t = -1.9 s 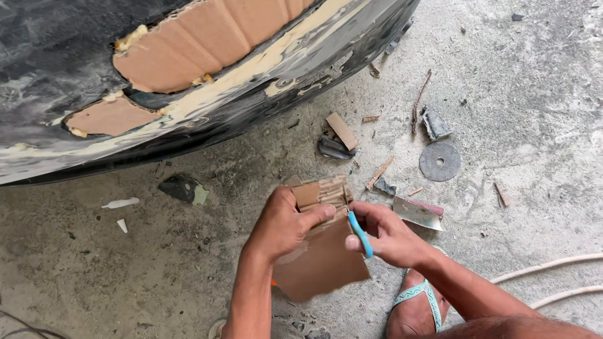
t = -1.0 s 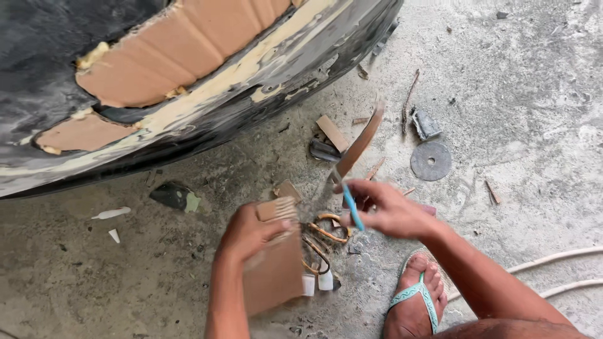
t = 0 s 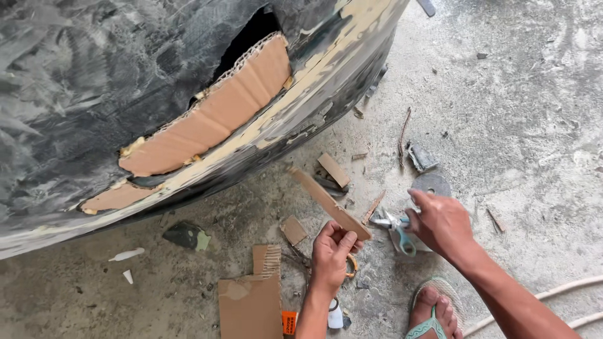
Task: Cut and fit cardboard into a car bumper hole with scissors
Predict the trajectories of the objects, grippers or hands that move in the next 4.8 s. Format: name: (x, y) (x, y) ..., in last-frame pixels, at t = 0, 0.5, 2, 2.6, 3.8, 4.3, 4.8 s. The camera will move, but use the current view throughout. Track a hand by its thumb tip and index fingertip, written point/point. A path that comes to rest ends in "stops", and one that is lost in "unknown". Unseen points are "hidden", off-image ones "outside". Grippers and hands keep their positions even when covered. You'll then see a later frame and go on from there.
long narrow cardboard strip: (330, 203) (317, 212) (284, 139) (281, 140) (285, 141) (288, 143) (292, 137)
left hand: (354, 232)/(352, 232) (304, 211)/(302, 209) (245, 163)/(236, 171) (235, 165)/(229, 172) (238, 168)/(228, 177) (238, 169)/(229, 176) (245, 167)/(238, 177)
right hand: (403, 210)/(406, 192) (377, 200)/(364, 200) (321, 114)/(330, 107) (324, 114)/(331, 107) (330, 114)/(337, 106) (333, 118)/(339, 111) (338, 107)/(339, 105)

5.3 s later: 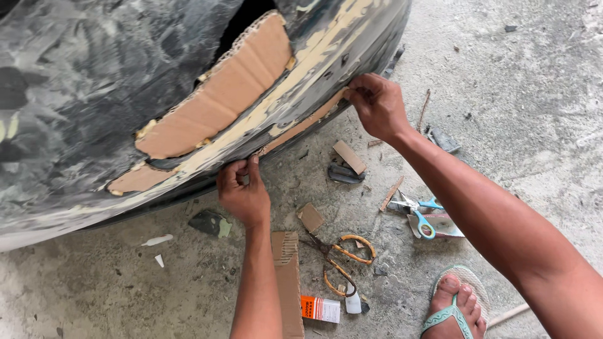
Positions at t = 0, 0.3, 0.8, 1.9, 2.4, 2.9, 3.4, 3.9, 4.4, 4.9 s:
blue-handled scissors: (417, 212) (417, 212) (417, 212) (421, 205) (414, 202) (394, 222) (381, 227) (377, 229) (378, 233) (386, 215)
long narrow cardboard strip: (301, 126) (303, 168) (320, 206) (333, 198) (360, 209) (350, 204) (355, 212) (349, 216) (352, 225) (329, 230)
metal scraper with reddish handle: (439, 226) (439, 226) (439, 226) (388, 248) (342, 235) stops
left hand: (255, 159)/(247, 166) (289, 184)/(282, 179) (314, 207)/(323, 205) (333, 214)/(335, 208) (370, 218)/(370, 225) (346, 209)/(351, 215) (351, 211)/(356, 219) (349, 213)/(356, 221) (354, 224)/(360, 233) (331, 193)/(339, 195)
right hand: (347, 93)/(349, 92) (362, 138)/(360, 141) (409, 219)/(422, 198) (414, 230)/(405, 212) (406, 220)/(404, 199) (393, 242)/(388, 220) (379, 247)/(369, 231) (377, 252)/(368, 238) (378, 256)/(371, 246) (380, 240)/(372, 222)

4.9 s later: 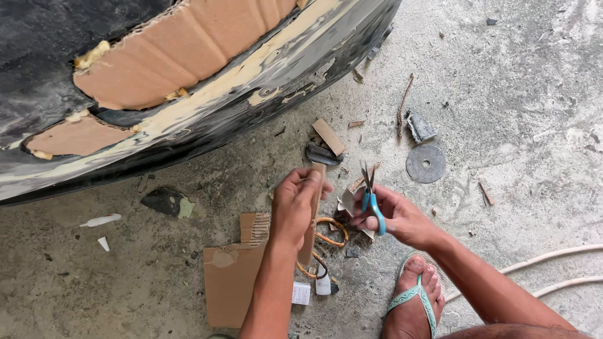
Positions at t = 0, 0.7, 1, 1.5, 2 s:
long narrow cardboard strip: (312, 213) (334, 180) (336, 180) (316, 169) (325, 175)
left hand: (316, 173)/(324, 176) (347, 195)/(343, 205) (348, 194)/(343, 203) (324, 184)/(324, 192) (332, 193)/(339, 192)
right hand: (363, 224)/(353, 206) (353, 216)/(357, 200) (356, 216)/(358, 199) (374, 206)/(356, 195) (363, 210)/(344, 207)

